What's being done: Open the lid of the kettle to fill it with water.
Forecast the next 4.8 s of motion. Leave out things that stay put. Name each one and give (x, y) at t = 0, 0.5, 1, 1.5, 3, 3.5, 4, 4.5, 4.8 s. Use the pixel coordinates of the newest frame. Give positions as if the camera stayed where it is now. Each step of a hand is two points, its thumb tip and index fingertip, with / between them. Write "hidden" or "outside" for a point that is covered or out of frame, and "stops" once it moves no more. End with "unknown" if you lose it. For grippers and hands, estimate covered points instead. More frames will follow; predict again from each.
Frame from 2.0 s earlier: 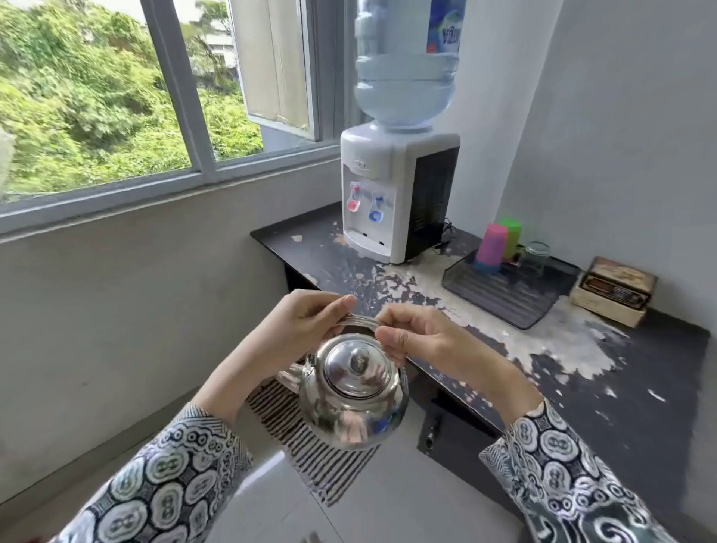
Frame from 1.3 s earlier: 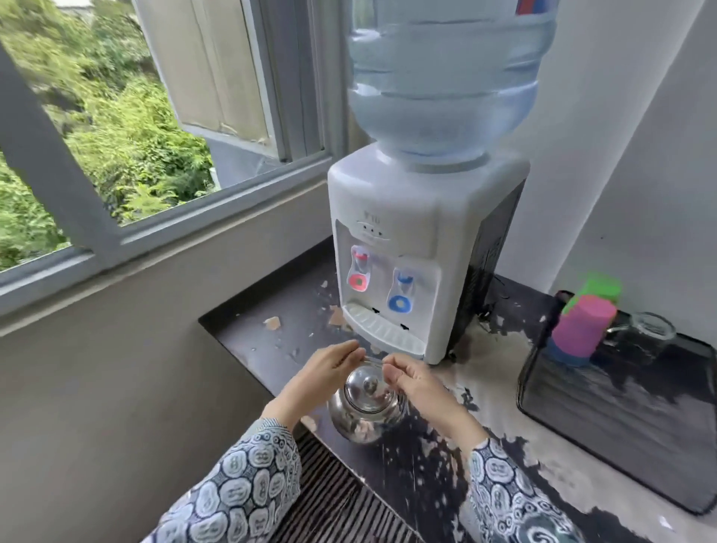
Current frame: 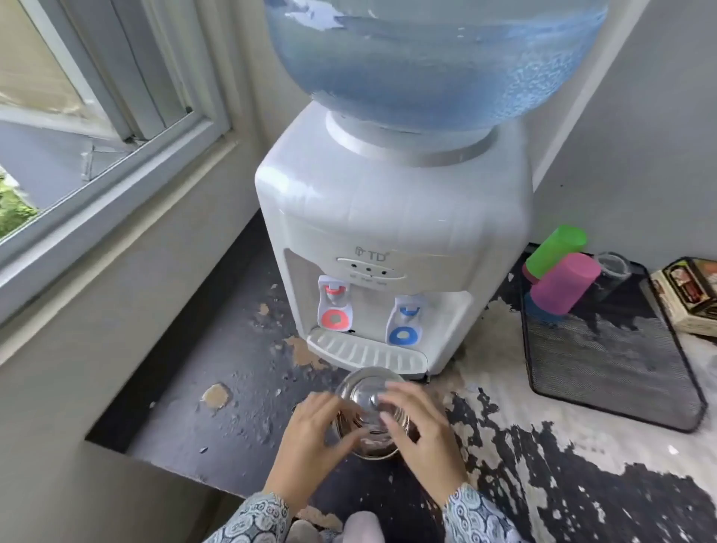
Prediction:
shiny steel kettle: (373, 414) (375, 420) (376, 424) (375, 422) (377, 414) (372, 417) (376, 405) (393, 381) (399, 371)
round steel kettle lid with knob: (375, 401) (377, 398) (379, 398) (381, 396) (449, 434) (457, 440) stops
left hand: (374, 431)/(362, 408) (389, 423)/(370, 358) (396, 429)/(367, 376) (399, 430)/(370, 383) (394, 447)/(371, 357) (358, 433)/(348, 403) (381, 442)/(353, 368) (397, 422)/(367, 325) (406, 412)/(371, 313)
right hand: (379, 411)/(377, 390) (363, 400)/(381, 375) (366, 397)/(378, 382) (367, 395)/(384, 388) (436, 440)/(455, 432) (394, 402)/(399, 385) (404, 383)/(403, 369) (425, 348)/(421, 355) (437, 334)/(438, 323)

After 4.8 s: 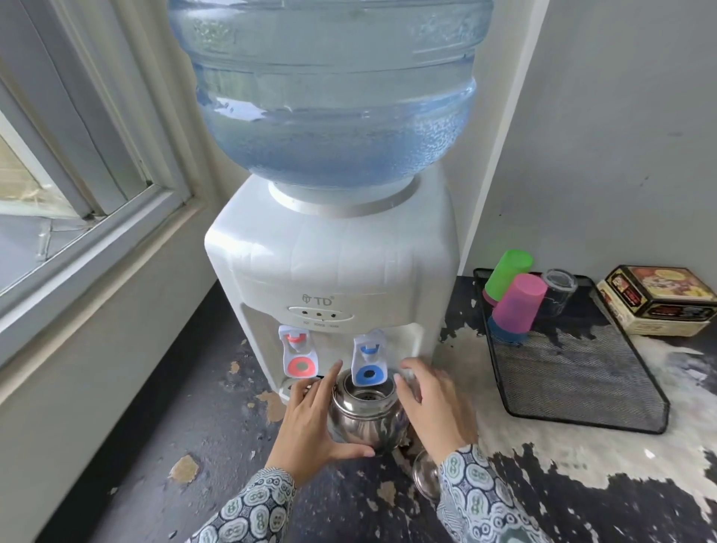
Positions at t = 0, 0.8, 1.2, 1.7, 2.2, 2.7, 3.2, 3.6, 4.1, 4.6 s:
right hand: (398, 368)/(399, 357) (387, 369)/(390, 401) (389, 383)/(389, 394) (388, 393)/(387, 390) (388, 394)/(387, 392) (388, 394)/(387, 393) (388, 395)/(387, 393) (388, 395)/(387, 394) (387, 396)/(387, 394) (393, 364)/(395, 380)

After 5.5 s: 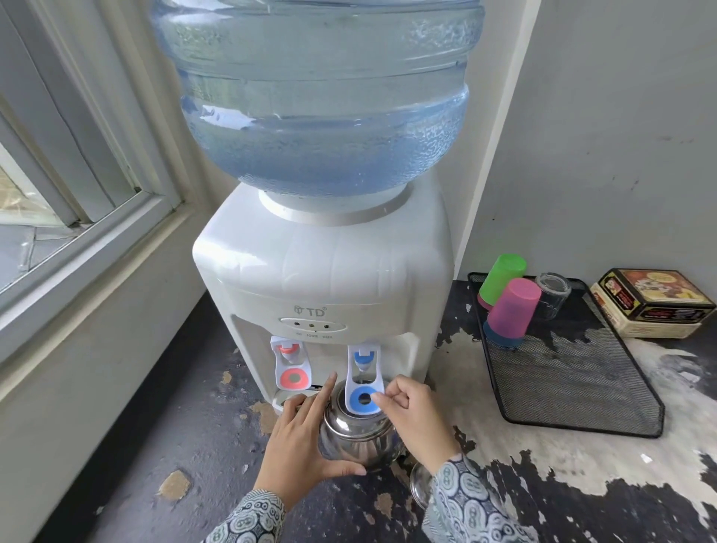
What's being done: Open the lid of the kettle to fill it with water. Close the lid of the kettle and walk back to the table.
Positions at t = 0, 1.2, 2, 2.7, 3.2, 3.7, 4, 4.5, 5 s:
shiny steel kettle: (361, 430) (361, 463) (360, 483) (351, 489) (349, 491) (349, 492) (343, 491) (344, 490) (358, 485)
round steel kettle lid with knob: (422, 485) (422, 485) (425, 496) (333, 491) (318, 492) (311, 498) (286, 516) (282, 493) (345, 502)
left hand: (371, 474)/(331, 368) (364, 525)/(337, 419) outside/(336, 449) outside/(329, 442) outside/(335, 458) outside/(336, 464) (334, 530)/(332, 469) (333, 472)/(335, 452) (332, 441)/(326, 457)
right hand: (370, 392)/(388, 411) (381, 470)/(398, 435) (425, 491)/(430, 468) (351, 483)/(354, 461) (349, 481)/(348, 454) (349, 478)/(342, 460) (324, 530)/(331, 463) (337, 479)/(336, 454) (364, 450)/(375, 446)

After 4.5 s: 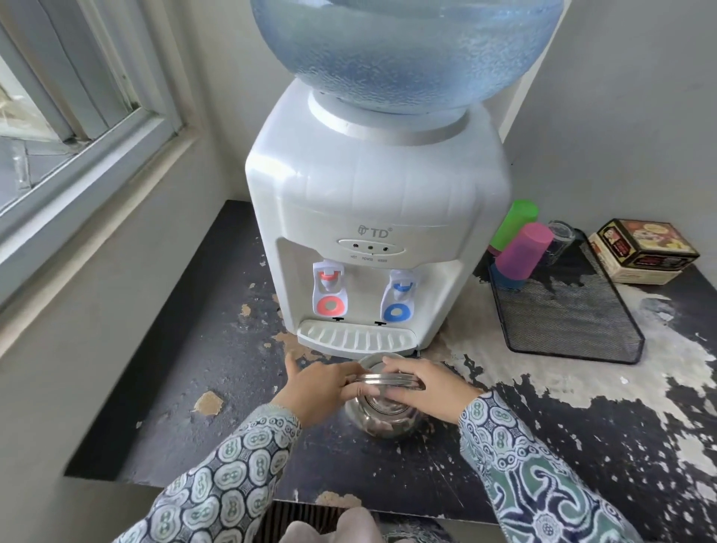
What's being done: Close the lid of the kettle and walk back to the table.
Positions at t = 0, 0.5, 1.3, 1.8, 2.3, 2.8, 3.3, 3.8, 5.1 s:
shiny steel kettle: (383, 401) (394, 397) outside outside hidden hidden hidden hidden hidden
round steel kettle lid with knob: (383, 382) (399, 381) outside outside hidden hidden hidden hidden hidden
left hand: (378, 384)/(367, 372) (369, 361)/(361, 375) outside outside unknown
right hand: (379, 391)/(373, 372) (404, 366)/(407, 366) outside unknown

